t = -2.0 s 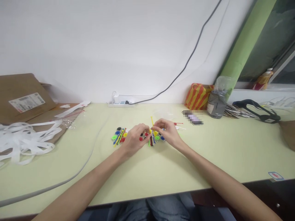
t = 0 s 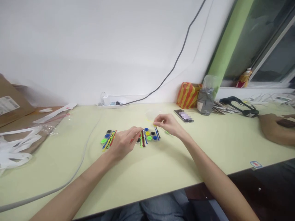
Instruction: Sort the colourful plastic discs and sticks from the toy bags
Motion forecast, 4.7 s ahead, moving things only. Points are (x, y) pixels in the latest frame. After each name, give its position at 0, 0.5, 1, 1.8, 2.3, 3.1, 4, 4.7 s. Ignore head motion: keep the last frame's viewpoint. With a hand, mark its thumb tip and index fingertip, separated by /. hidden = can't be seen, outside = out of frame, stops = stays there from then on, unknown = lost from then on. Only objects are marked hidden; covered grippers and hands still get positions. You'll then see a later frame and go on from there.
yellow plastic stick: (155, 126) (164, 129) hidden hidden hidden hidden (168, 133) (168, 133)
yellow plastic disc: (155, 126) hidden hidden hidden hidden hidden (168, 133) (168, 133)
black plastic disc: (153, 133) (153, 133) (153, 133) (142, 131) (141, 133) stops
black plastic stick: (158, 133) (158, 133) hidden hidden (159, 132) (143, 128) (139, 132) (138, 131)
left hand: (138, 135)/(143, 132) (136, 134)/(143, 131) (137, 135)/(143, 136) (142, 135)/(142, 131) (142, 135)/(140, 136) (143, 137)/(140, 139) (144, 139)/(138, 140) (139, 135)/(140, 138)
right hand: (154, 125)/(155, 126) (168, 134)/(168, 134) (154, 131)/(153, 133) (146, 130)/(144, 128) (160, 131)/(159, 133) (143, 133)/(145, 128) (142, 133)/(142, 133) (142, 133)/(139, 134)

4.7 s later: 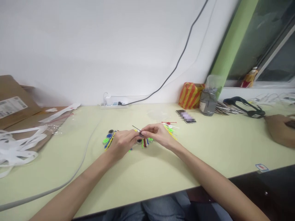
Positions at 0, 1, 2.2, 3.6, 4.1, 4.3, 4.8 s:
black plastic disc: (141, 133) hidden hidden (168, 136) stops
black plastic stick: (139, 131) hidden hidden (170, 136) stops
blue plastic disc: (157, 139) (157, 139) (141, 131) stops
blue plastic stick: hidden hidden (153, 127) (139, 129) (139, 130) (141, 134) (138, 131)
left hand: (140, 136)/(141, 138) (137, 134)/(144, 132) (141, 134)/(140, 130) (140, 135)/(139, 138) stops
right hand: (143, 133)/(141, 134) (160, 137)/(158, 136) (156, 128)/(156, 130) (142, 131)/(141, 132) (141, 133)/(141, 133) stops

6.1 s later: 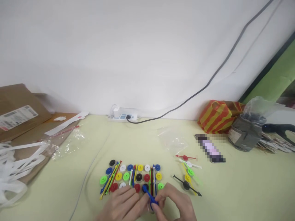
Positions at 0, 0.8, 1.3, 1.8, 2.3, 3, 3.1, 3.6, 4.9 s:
blue plastic disc: (153, 202) outside outside outside outside stops
blue plastic stick: (152, 198) outside hidden hidden hidden hidden hidden hidden hidden
blue plastic disc: (158, 168) (158, 168) (158, 168) (157, 168) (155, 162) (145, 165) (144, 167) (145, 171) (145, 170)
blue plastic stick: (155, 181) (155, 181) (155, 181) (155, 181) (155, 181) (155, 181) (155, 181) (158, 180) (160, 169)
left hand: (141, 206)/(149, 199) (123, 171)/(124, 171) (121, 176)/(124, 175) (118, 189)/(123, 185) (150, 191)/(151, 175) (144, 172)/(147, 167) (145, 174)/(145, 171) (147, 179)/(147, 174) (146, 176)/(146, 175)
right hand: (155, 203)/(155, 205) (186, 210)/(185, 212) (181, 197)/(174, 197) (158, 167)/(156, 168) (156, 165)/(153, 163) (159, 179)/(157, 180) (158, 180)/(157, 181) (160, 178)/(155, 178) (161, 180)/(160, 176)

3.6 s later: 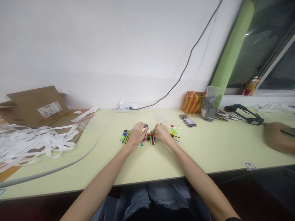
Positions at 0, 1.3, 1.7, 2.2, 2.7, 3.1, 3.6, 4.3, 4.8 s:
blue plastic disc: (147, 126) (146, 126) (149, 127) (148, 127) (150, 127) (148, 129) (148, 128) (162, 123) (157, 128)
blue plastic stick: (154, 138) (154, 119) (149, 125) (147, 126) (150, 124) (148, 128) (147, 127) (161, 122) (156, 128)
right hand: (155, 134)/(153, 136) (155, 120)/(154, 122) (151, 124)/(152, 127) (150, 126)/(155, 130) (151, 124)/(154, 128) (149, 127)/(152, 131) (149, 126)/(150, 128) (162, 123)/(163, 124) (157, 129)/(156, 130)

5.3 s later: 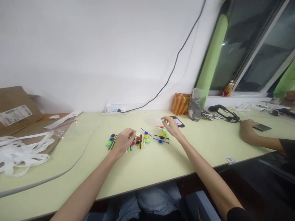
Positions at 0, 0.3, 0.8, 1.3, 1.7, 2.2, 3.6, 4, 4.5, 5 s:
small clear plastic bag: (153, 120) (153, 120) (149, 115) (130, 121) (135, 127) (137, 129) (138, 126) (134, 128) (140, 135) (140, 138)
left hand: (135, 133)/(135, 136) (130, 131)/(133, 126) (126, 129)/(129, 124) (130, 128)/(130, 118) (125, 132)/(136, 121) (122, 130)/(135, 119) (132, 129)/(138, 118) (122, 130)/(133, 119) (137, 137)/(147, 130) (134, 139)/(144, 128)
right hand: (165, 121)/(162, 119) (159, 120)/(157, 114) (152, 114)/(150, 114) (142, 129)/(137, 125) (144, 130)/(139, 124) (143, 132)/(143, 136) (140, 139)/(133, 132) (140, 138)/(133, 133) (139, 145)/(135, 140) (140, 149)/(133, 144)

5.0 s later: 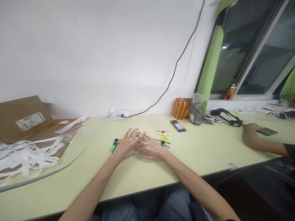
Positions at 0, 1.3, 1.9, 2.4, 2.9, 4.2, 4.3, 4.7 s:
black plastic disc: (163, 142) (163, 142) (163, 142) (161, 143) (149, 133) (125, 132) (126, 132) (133, 135)
black plastic stick: (163, 142) (163, 142) (163, 142) (160, 142) (147, 132) (124, 131) (125, 130) (133, 133)
blue plastic disc: (163, 145) hidden (127, 133) (129, 139) hidden (127, 135) (128, 135) (134, 136)
blue plastic stick: (165, 146) hidden (128, 132) (131, 139) (133, 140) (126, 133) (128, 133) (133, 135)
small clear plastic bag: (142, 142) (139, 138) (132, 132) (135, 134) (137, 141) (129, 127) (130, 126) (138, 131)
left hand: (136, 143)/(146, 132) (137, 140)/(139, 127) (132, 132)/(124, 122) (135, 138)/(131, 124) (135, 140)/(136, 125) (136, 134)/(135, 131) (137, 136)/(136, 132) (140, 138)/(144, 136)
right hand: (142, 153)/(136, 148) (156, 136)/(154, 137) (164, 137)/(163, 138) (164, 143)/(163, 144) (151, 130)/(150, 132) (164, 143)/(165, 146) stops

